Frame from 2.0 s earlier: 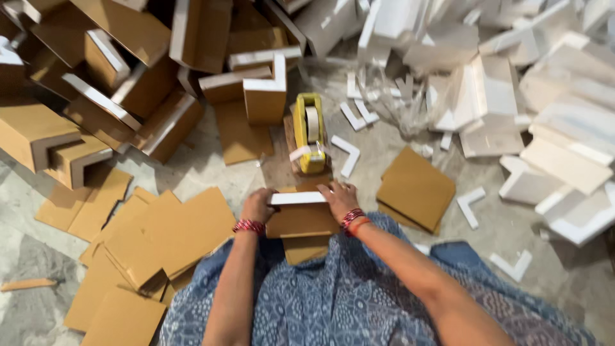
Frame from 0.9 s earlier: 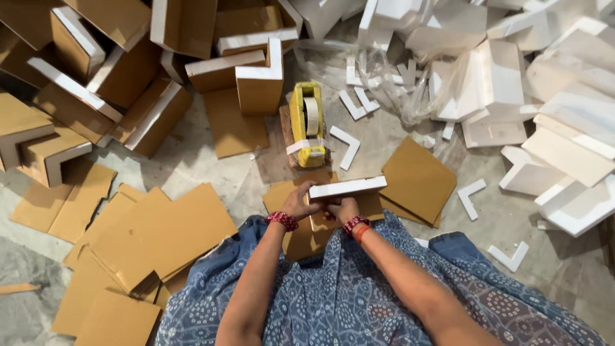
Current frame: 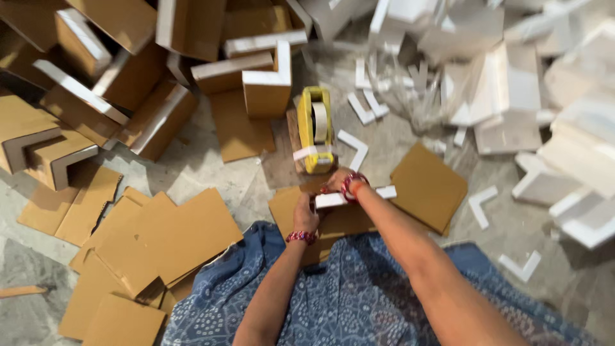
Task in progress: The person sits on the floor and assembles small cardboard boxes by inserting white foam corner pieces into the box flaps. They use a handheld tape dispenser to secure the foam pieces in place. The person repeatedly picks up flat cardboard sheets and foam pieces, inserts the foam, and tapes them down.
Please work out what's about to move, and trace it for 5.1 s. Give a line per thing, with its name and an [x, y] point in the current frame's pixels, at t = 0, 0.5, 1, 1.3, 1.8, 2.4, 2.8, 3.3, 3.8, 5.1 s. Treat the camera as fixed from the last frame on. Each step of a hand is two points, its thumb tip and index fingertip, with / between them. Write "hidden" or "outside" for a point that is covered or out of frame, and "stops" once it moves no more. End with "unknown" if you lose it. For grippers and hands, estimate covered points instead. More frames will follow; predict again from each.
cardboard-covered foam corner: [350, 210] [348, 216] [342, 197] [304, 212] [303, 211] [302, 213] [305, 215] [302, 218] [306, 206] [347, 205]
left hand: [318, 209]/[317, 197] [318, 214]/[315, 201] [330, 193]/[318, 181] [304, 201]/[310, 191] [304, 199]/[312, 187] [303, 207]/[312, 193] [304, 208]/[315, 193] [308, 207]/[314, 197] [282, 203]/[281, 186] [317, 207]/[314, 198]
right hand: [324, 192]/[330, 190] [335, 207]/[331, 191] [355, 191]/[367, 189] [349, 198]/[353, 193] [337, 195]/[336, 198] [333, 205]/[338, 199] [321, 171]/[324, 176] [327, 185]/[330, 183] [342, 194]/[334, 178] [332, 217]/[338, 216]

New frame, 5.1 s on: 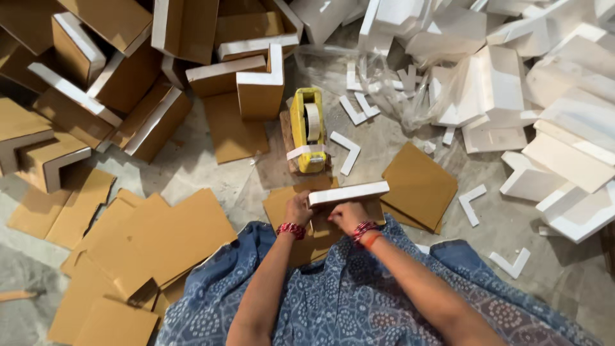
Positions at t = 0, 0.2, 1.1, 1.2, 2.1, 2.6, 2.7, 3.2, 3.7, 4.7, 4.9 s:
white foam corner piece: [494, 137] [494, 137] [494, 137] [494, 137] [494, 137] [510, 142] [502, 145] [488, 155] [374, 211] [309, 231] [304, 235]
creased brown cardboard sheet: [300, 231] [300, 231] [300, 231] [300, 231] [300, 231] [300, 231] [300, 231] [300, 231] [326, 214] [302, 206] [295, 209]
left hand: [316, 205]/[314, 196] [318, 208]/[318, 200] [317, 207]/[318, 196] [323, 210]/[317, 198] [302, 217]/[297, 177] [289, 223]/[283, 182] [291, 221]/[288, 182] [292, 213]/[289, 185] [287, 196]/[282, 184] [288, 189]/[296, 182] [297, 199]/[301, 191]
right hand: [330, 215]/[336, 213] [323, 177]/[328, 171] [343, 204]/[339, 185] [357, 200]/[349, 189] [473, 153]/[481, 141] [476, 149]/[488, 123] [466, 160]/[469, 140] [463, 166]/[484, 167] [412, 215]/[414, 193] [336, 219]/[323, 212] [331, 210]/[319, 194]

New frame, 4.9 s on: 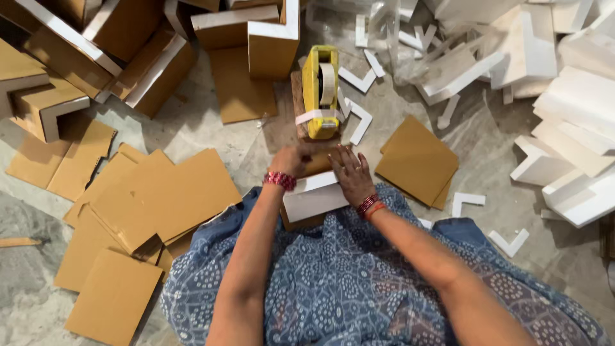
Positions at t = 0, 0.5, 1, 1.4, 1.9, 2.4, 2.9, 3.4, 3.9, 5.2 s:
white foam corner piece: [314, 196] [326, 182] [341, 177] [338, 174] [317, 171] [314, 170] [314, 162] [321, 159] [318, 158] [305, 162]
creased brown cardboard sheet: [315, 163] [314, 154] [320, 154] [320, 149] [311, 154] [303, 158] [312, 151] [317, 149] [317, 147] hidden
small brown cardboard sheet: [417, 161] [417, 161] [427, 158] [426, 159] [325, 190] [322, 190] [318, 183] [322, 182] [324, 180] [307, 184]
left hand: [309, 160]/[313, 152] [313, 173]/[322, 151] [320, 176]/[330, 153] [321, 172]/[329, 149] [317, 168]/[318, 155] [310, 169]/[314, 155] [291, 170]/[294, 153] [290, 165]/[295, 154] [291, 159]/[294, 150] [317, 167]/[324, 154]
right hand: [343, 173]/[333, 156] [340, 166]/[333, 151] [417, 171]/[433, 140] [428, 167]/[436, 153] [332, 171]/[331, 169] [336, 179]/[328, 159] [333, 155]/[332, 153] [344, 172]/[353, 142] [347, 161]/[341, 146] [336, 171]/[342, 167]

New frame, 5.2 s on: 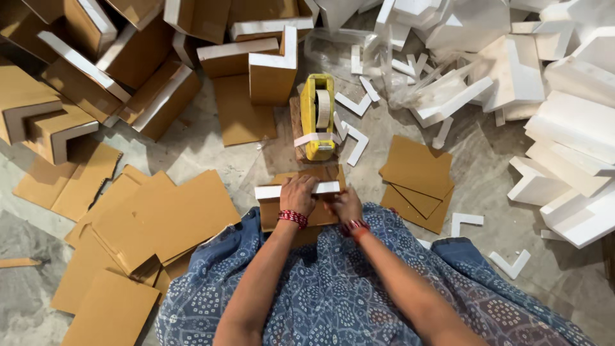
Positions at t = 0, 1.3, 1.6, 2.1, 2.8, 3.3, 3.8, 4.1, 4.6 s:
white foam corner piece: [299, 189] [302, 193] [307, 185] [338, 182] [352, 180] [350, 184] [352, 181] [352, 186] [334, 157]
small brown cardboard sheet: [302, 211] [306, 213] [312, 207] [340, 204] [352, 201] [341, 207] [343, 204] [344, 208] [338, 187]
left hand: [311, 194]/[317, 181] [319, 194]/[320, 185] [291, 180]/[294, 179] [318, 193]/[313, 174] [320, 192]/[324, 172] [318, 193]/[318, 186] [325, 192]/[317, 182] [322, 192]/[319, 180] [325, 183]/[311, 169]
right hand: [330, 196]/[336, 191] [330, 179]/[330, 171] [338, 187]/[332, 176] [326, 135]/[327, 136] [329, 197]/[326, 195] [339, 185]/[339, 188] [318, 176]/[324, 173] [335, 176]/[343, 173] [349, 176]/[357, 161]

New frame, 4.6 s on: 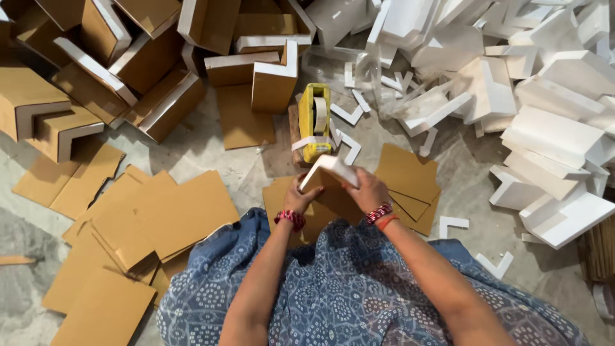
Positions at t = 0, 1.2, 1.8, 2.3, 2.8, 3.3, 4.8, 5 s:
white foam corner piece: [329, 166] [295, 188] [293, 194] [297, 201] [299, 195] [300, 191] [345, 186] [346, 189]
small brown cardboard sheet: [332, 194] [301, 208] [299, 213] [302, 221] [304, 216] [302, 212] [347, 206] [339, 212]
left hand: [320, 191]/[307, 178] [300, 191]/[311, 179] [294, 196]/[306, 186] [301, 194]/[310, 187] [303, 200]/[308, 191] [278, 197]/[278, 185] [314, 194]/[311, 180] [315, 202]/[311, 193]
right hand: [343, 183]/[351, 169] [326, 208]/[325, 210] [335, 171]/[339, 172] [312, 185]/[321, 185] [322, 176]/[322, 174] [329, 199]/[322, 181] [320, 210]/[324, 209] [330, 180]/[331, 181]

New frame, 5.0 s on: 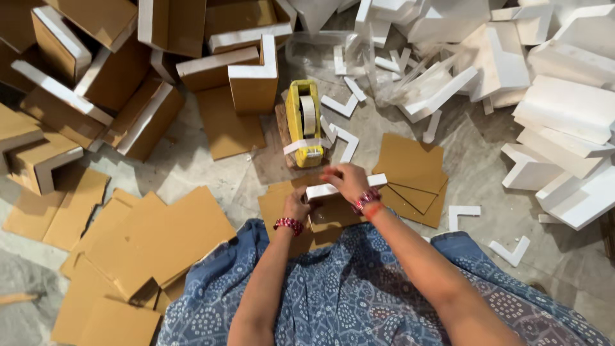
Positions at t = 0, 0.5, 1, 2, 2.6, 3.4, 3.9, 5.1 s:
white foam corner piece: [437, 89] [437, 89] [437, 89] [437, 89] [443, 110] [380, 166] [313, 227] [322, 199]
creased brown cardboard sheet: [288, 213] [288, 213] [288, 213] [288, 213] [288, 213] [300, 210] [312, 192] [289, 187]
clear plastic wrap: [365, 65] [365, 65] [365, 65] [365, 65] [380, 78] [427, 105] stops
left hand: [315, 202]/[310, 193] [319, 203]/[307, 193] [321, 201]/[310, 192] [313, 231]/[296, 188] [300, 205]/[296, 184] [281, 187]/[280, 176] [293, 187]/[297, 179] [306, 200]/[315, 177]
right hand: [327, 180]/[328, 181] [316, 188]/[319, 184] [335, 192]/[334, 172] [422, 96]/[464, 88] [451, 137]/[470, 115] [433, 151]/[425, 144] [341, 205]/[327, 193] [409, 166]/[412, 130]

